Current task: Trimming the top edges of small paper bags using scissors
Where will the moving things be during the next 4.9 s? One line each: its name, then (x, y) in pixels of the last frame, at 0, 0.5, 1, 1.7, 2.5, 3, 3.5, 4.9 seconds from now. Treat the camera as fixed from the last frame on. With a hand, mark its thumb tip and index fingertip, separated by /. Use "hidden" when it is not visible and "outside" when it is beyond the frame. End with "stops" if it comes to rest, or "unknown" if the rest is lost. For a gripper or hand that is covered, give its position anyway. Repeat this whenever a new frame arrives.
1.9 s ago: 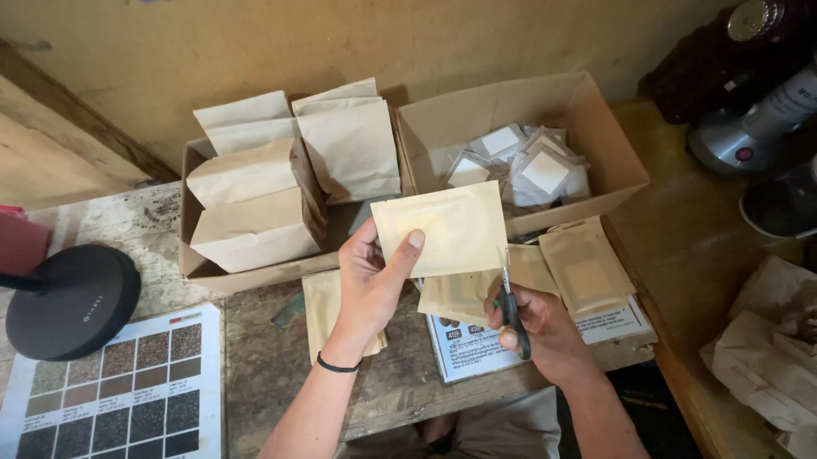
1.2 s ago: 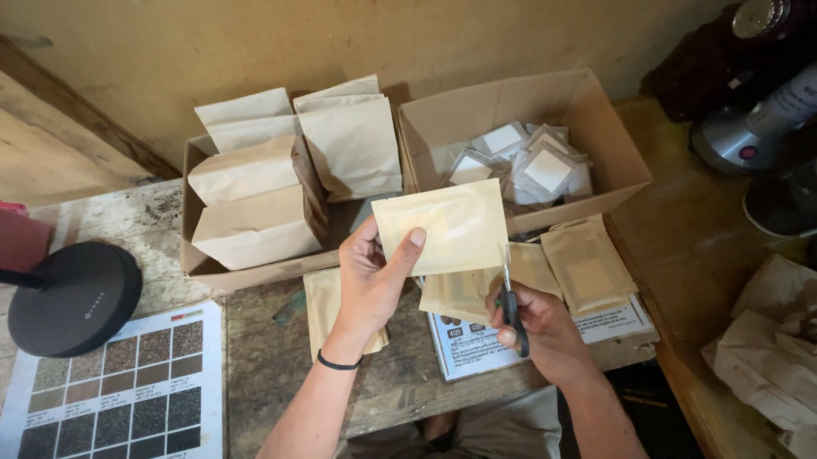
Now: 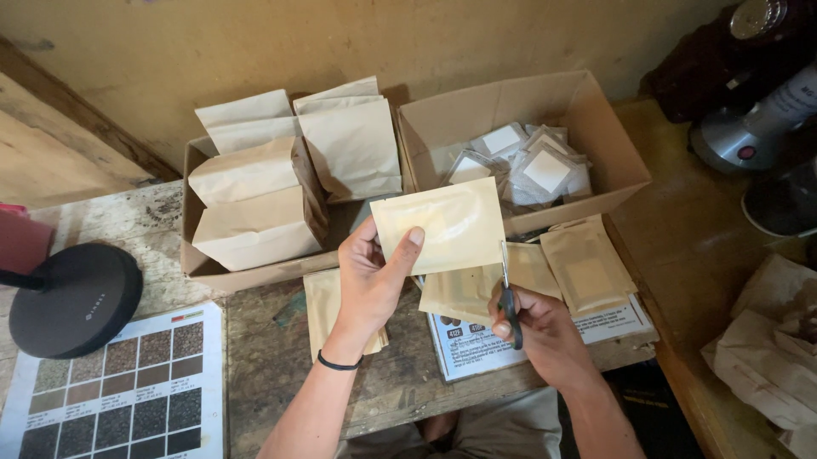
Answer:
small tan paper pouch: (440, 227) (443, 231) (446, 232) (449, 235) (453, 239) (455, 241) (455, 242) (461, 249)
scissors with black and green handles: (508, 297) (508, 297) (509, 296) (511, 293) (515, 293) (516, 292) (518, 289) (523, 283)
left hand: (417, 234)/(419, 214) (420, 236)/(424, 214) (424, 238)/(425, 216) (426, 240)/(431, 215) (432, 243)/(436, 222) (431, 245)/(435, 225) (434, 247)/(438, 226) (441, 253)/(444, 233)
right hand: (489, 324)/(499, 329) (490, 324)/(499, 327) (491, 322)/(499, 327) (492, 319)/(499, 324) (495, 319)/(501, 324) (496, 317)/(503, 322) (497, 312)/(509, 323) (499, 305)/(510, 316)

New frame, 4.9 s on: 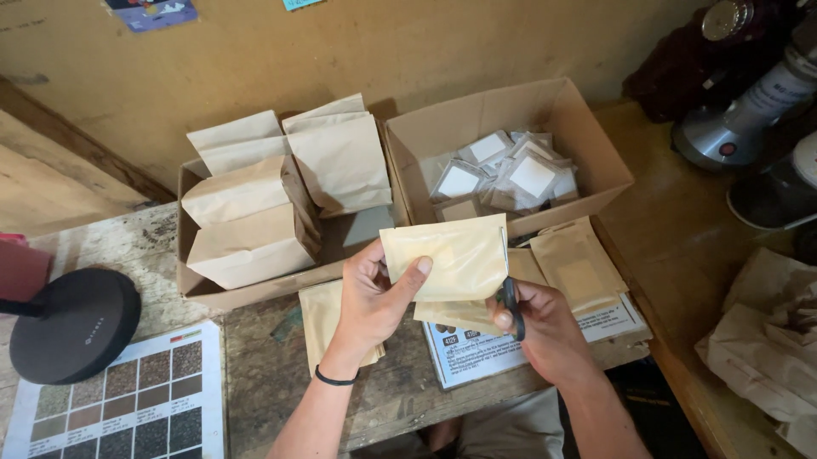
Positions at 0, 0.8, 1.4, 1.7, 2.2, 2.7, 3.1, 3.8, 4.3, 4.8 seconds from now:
small tan paper pouch: (447, 259) (449, 261) (454, 265) (457, 268) (425, 231) (413, 221) (424, 235) (448, 242) (444, 242) (451, 253)
scissors with black and green handles: (509, 288) (513, 287) (516, 284) (521, 282) (509, 290) (438, 327) (439, 341) stops
left hand: (426, 264)/(429, 243) (430, 264)/(434, 248) (434, 268)/(437, 253) (438, 269)/(441, 257) (404, 245)/(404, 221) (391, 236)/(394, 215) (395, 244)/(407, 221) (419, 253)/(434, 229) (418, 252)/(430, 231) (422, 256)/(436, 235)
right hand: (488, 311)/(499, 321) (491, 310)/(495, 317) (495, 309)/(486, 303) (502, 311)/(481, 292) (488, 317)/(491, 315) (461, 348)/(467, 335) (460, 324)/(454, 324) (493, 254)/(510, 237) (495, 255)/(498, 241) (487, 263)/(514, 246)

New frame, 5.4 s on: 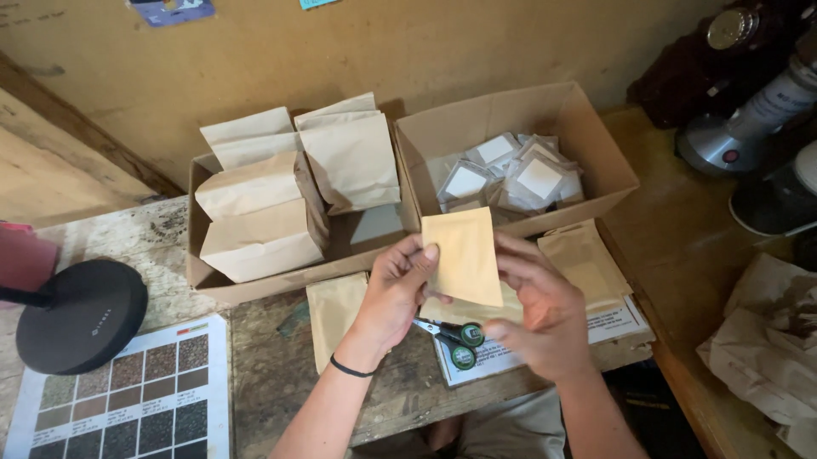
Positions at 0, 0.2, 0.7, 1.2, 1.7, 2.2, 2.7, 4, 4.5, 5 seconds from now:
small tan paper pouch: (461, 255) (469, 269) (476, 275) (477, 278) (468, 257) (434, 244) (428, 237) (436, 238) stops
scissors with black and green handles: (448, 335) (448, 335) (448, 335) (448, 335) (448, 335) (448, 335) (446, 336) (501, 303) stops
left hand: (436, 254)/(449, 247) (448, 262)/(463, 263) (464, 273)/(477, 274) (459, 283)/(478, 258) (448, 262)/(450, 240) (438, 247)/(437, 241) (432, 252)/(433, 232) (442, 253)/(435, 238) stops
right hand: (483, 324)/(491, 258) (454, 327)/(490, 255) (452, 320)/(494, 266) (471, 335)/(517, 271) (513, 270)/(525, 265) (493, 291)/(495, 285) (466, 354)/(478, 342) (487, 340)/(487, 324) (486, 335)/(485, 325) (482, 333)/(486, 323)

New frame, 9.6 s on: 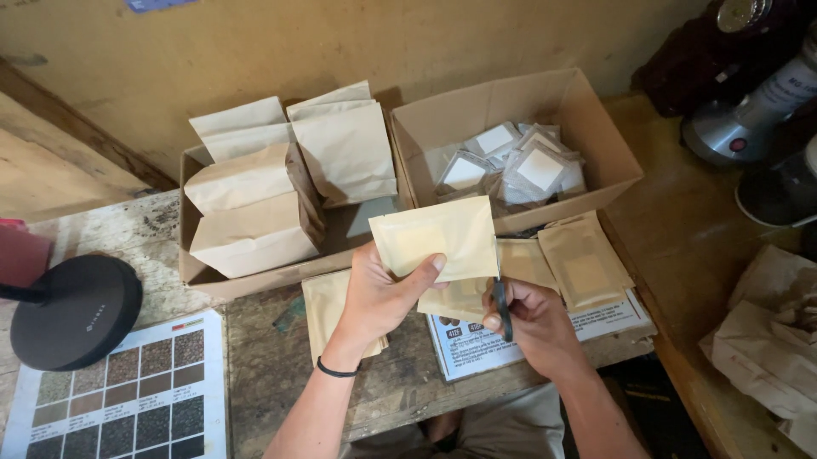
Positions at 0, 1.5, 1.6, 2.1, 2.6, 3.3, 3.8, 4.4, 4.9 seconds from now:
small tan paper pouch: (435, 241) (439, 244) (440, 244) (440, 246) (443, 246) (444, 247) (447, 249) (450, 252) (451, 254)
scissors with black and green handles: (499, 289) (502, 287) (503, 287) (504, 287) (506, 285) (506, 283) (508, 280) stops
left hand: (440, 261)/(443, 243) (448, 265)/(449, 243) (448, 265)/(449, 243) (448, 265)/(449, 243) (452, 265)/(453, 246) (452, 265)/(453, 242) (453, 266)/(458, 246) (458, 270)/(461, 255) (457, 271)/(461, 257)
right hand: (477, 319)/(491, 321) (479, 313)/(499, 319) (480, 312)/(497, 316) (480, 311)/(500, 315) (480, 309)/(501, 313) (482, 307)/(505, 312) (481, 302)/(504, 309) stops

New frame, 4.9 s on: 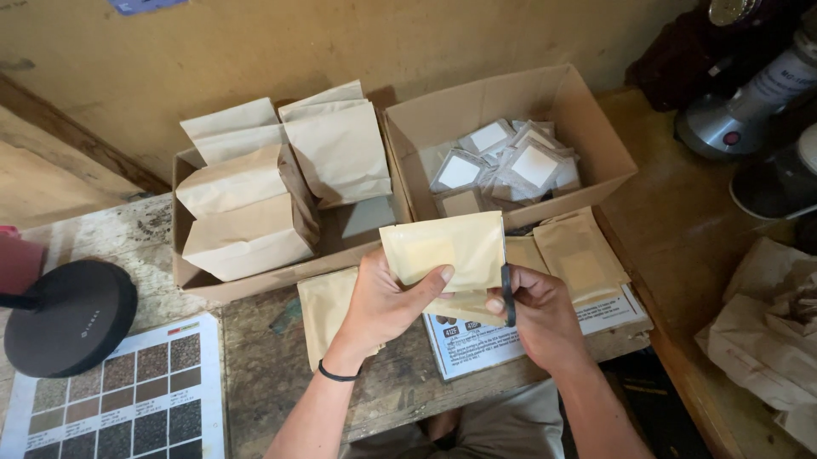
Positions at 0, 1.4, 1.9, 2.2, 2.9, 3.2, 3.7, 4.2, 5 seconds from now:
small tan paper pouch: (444, 254) (449, 257) (398, 214) (403, 215) (421, 238) (423, 232) (425, 232) (445, 251) (425, 259)
scissors with black and green handles: (507, 277) (510, 276) (481, 318) (446, 332) (435, 334) (441, 339) stops
left hand: (450, 271)/(454, 257) (455, 276)/(458, 250) (396, 232)/(399, 203) (387, 231)/(400, 208) (404, 250)/(419, 225) (407, 246)/(417, 219) (412, 245)/(425, 220) (414, 237)/(434, 233) (377, 250)/(395, 199)
right hand: (475, 298)/(502, 307) (473, 301)/(503, 306) (467, 347)/(481, 329) (465, 349)/(471, 336) (462, 348)/(478, 356) (505, 268)/(501, 234) (486, 263)/(490, 226) (486, 275)/(483, 282) (462, 284)/(455, 282)

